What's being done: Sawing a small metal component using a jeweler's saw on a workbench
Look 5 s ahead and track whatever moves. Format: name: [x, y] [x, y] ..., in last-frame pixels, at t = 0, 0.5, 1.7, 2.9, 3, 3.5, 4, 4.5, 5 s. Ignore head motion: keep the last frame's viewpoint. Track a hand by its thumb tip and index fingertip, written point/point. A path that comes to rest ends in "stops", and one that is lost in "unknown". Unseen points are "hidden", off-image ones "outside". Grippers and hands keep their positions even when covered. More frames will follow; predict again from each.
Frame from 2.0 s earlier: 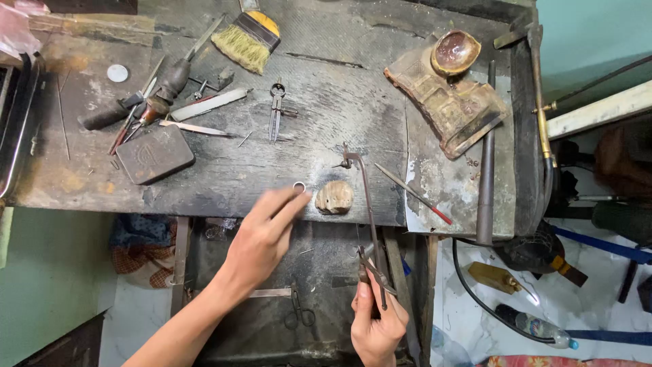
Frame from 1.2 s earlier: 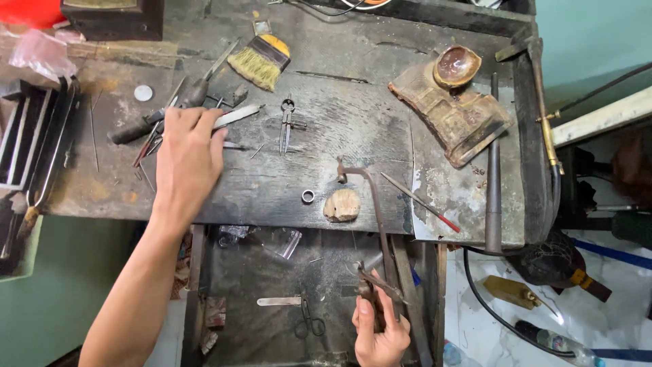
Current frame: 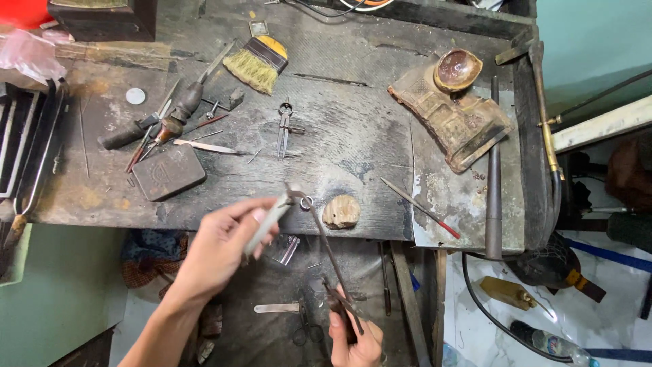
jeweler's saw: [330, 260] [392, 243] [334, 223] [331, 232] [328, 220] [325, 208] [333, 235] [325, 207] [333, 234]
silver ring: [306, 203] [306, 203] [322, 203] stops
white wax candle stick: [267, 224] [224, 119] stops
left hand: [263, 215]/[280, 202] [242, 144]/[242, 131] [320, 205]/[320, 198] [316, 203]/[316, 206] [315, 204]/[318, 207] [314, 205]/[317, 203] [314, 204]/[315, 206] stops
right hand: [336, 314]/[342, 293] [366, 302]/[376, 280] [340, 275]/[345, 254] [343, 282]/[345, 262] [337, 272]/[341, 249] [335, 264]/[336, 247] [347, 291]/[348, 264] [334, 260]/[335, 239] [345, 292]/[346, 267]

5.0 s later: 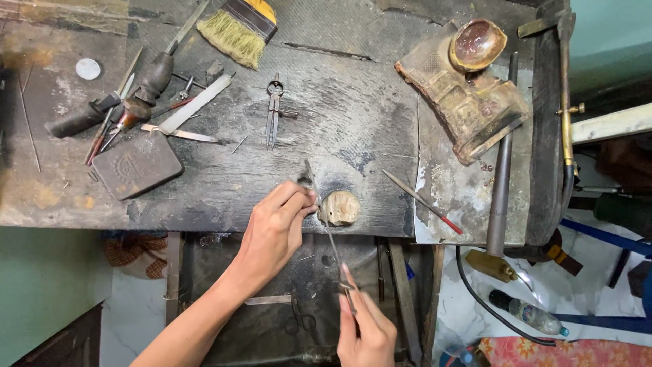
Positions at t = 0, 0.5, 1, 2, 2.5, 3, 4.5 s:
jeweler's saw: [330, 236] [323, 209] [327, 222] [325, 218] [323, 210] [323, 210] [328, 236]
right hand: [343, 300]/[345, 274] [332, 267]/[333, 249] [334, 284]/[338, 255] [333, 278]/[334, 249] [333, 269]/[332, 250] [333, 270]/[336, 246] [340, 296]/[343, 271]

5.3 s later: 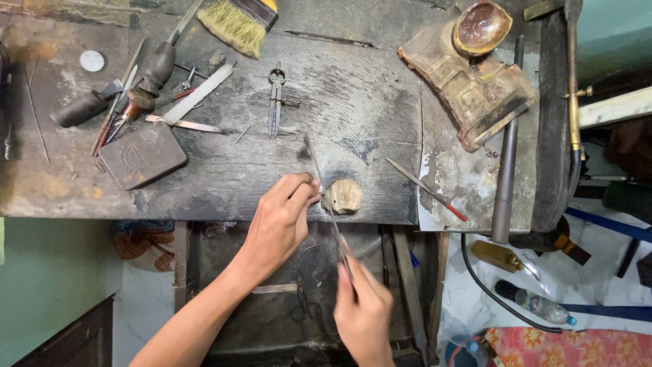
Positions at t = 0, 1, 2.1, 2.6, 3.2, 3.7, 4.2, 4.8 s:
jeweler's saw: [330, 212] [332, 217] [323, 198] [330, 205] [364, 210] [327, 204] [333, 220] [325, 198]
right hand: [340, 270]/[340, 247] [342, 279]/[344, 259] [335, 255]/[335, 235] [344, 268]/[343, 251] [346, 278]/[350, 250] [336, 260]/[339, 238] [343, 281]/[345, 264] [333, 263]/[334, 244]

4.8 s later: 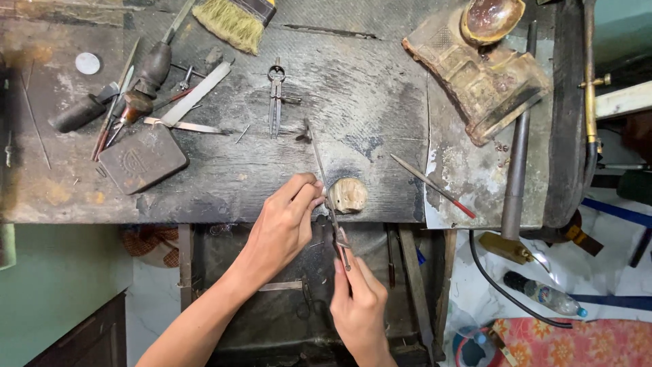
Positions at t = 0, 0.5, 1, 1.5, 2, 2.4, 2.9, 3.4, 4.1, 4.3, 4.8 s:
jeweler's saw: [328, 198] [329, 194] [339, 223] [329, 197] [334, 223] [336, 216] [329, 200] [337, 217] [406, 207] [399, 206] [395, 204]
left hand: [312, 195]/[317, 198] [309, 194]/[315, 200] [311, 193]/[317, 201] [316, 196]/[318, 204] [315, 196]/[317, 204] [314, 195]/[318, 202] [315, 196]/[317, 203] [315, 195]/[317, 201] [319, 199]/[328, 182] [320, 198]/[327, 185] [316, 200]/[321, 177]
right hand: [338, 264]/[339, 245] [338, 262]/[340, 240] [345, 293]/[348, 272] [335, 265]/[339, 241] [343, 294]/[346, 271] [342, 285]/[345, 264] [335, 269]/[337, 247] [340, 287]/[343, 266] [373, 283]/[390, 250] [368, 276]/[388, 247] [361, 263]/[383, 239]

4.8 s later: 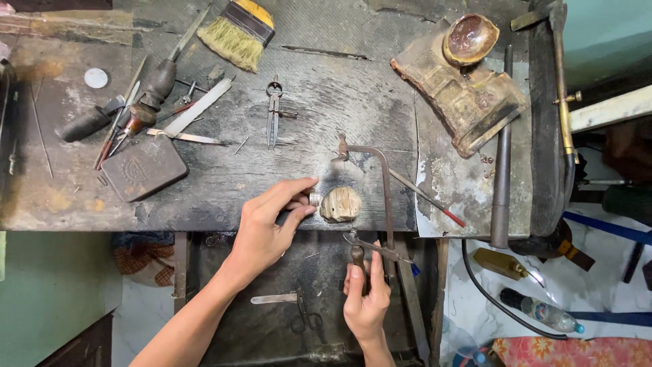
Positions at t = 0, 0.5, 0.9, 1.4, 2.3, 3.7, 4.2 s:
jeweler's saw: [387, 214] [386, 215] [408, 199] [441, 188] [450, 188] [352, 213] [327, 208]
silver ring: [315, 199] [312, 201] [322, 231] [337, 268] [339, 267] [321, 198] [320, 198]
left hand: [311, 207]/[315, 184] [311, 207]/[311, 181] [325, 244]/[328, 222] [334, 281]/[333, 242] [337, 287]/[331, 243] [318, 205]/[316, 201] [315, 201]/[316, 200]
right hand: [356, 272]/[377, 248] [354, 269]/[374, 246] [356, 270]/[382, 228] [347, 279]/[400, 233] [345, 279]/[399, 236] [346, 280]/[342, 279] [335, 266]/[338, 247]

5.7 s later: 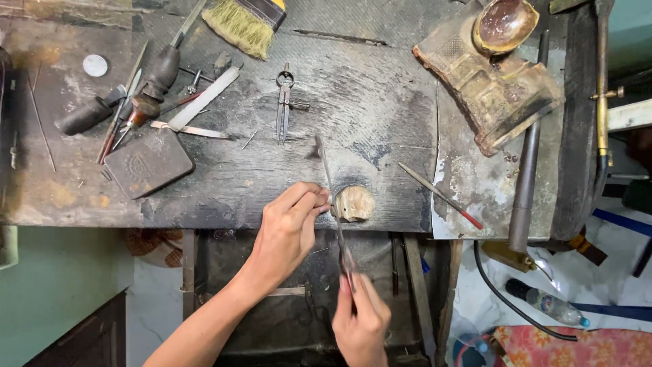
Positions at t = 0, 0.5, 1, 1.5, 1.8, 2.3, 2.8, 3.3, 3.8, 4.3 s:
jeweler's saw: [336, 214] [344, 230] [332, 203] [378, 221] [376, 219] [380, 222] [377, 219] [381, 220] [391, 225] [392, 232]
silver ring: [329, 199] [332, 199] [329, 201] [330, 199] [328, 202] [327, 202] [327, 201] [325, 205] [319, 213] [310, 213]
left hand: [313, 201]/[321, 205] [313, 203]/[322, 208] [317, 201]/[323, 206] [324, 206]/[324, 191] [324, 207]/[331, 193] [337, 213]/[317, 210] [330, 211]/[324, 204] [325, 213]/[323, 212] [323, 225]/[319, 221] [312, 222]/[306, 206]
right hand: [344, 282]/[342, 276] [352, 301]/[349, 287] [339, 268]/[343, 246] [365, 289]/[376, 267] [363, 285]/[374, 265] [368, 287]/[379, 264] [367, 287]/[375, 264] [370, 286]/[377, 264] [379, 293]/[384, 270] [383, 300]/[387, 279]

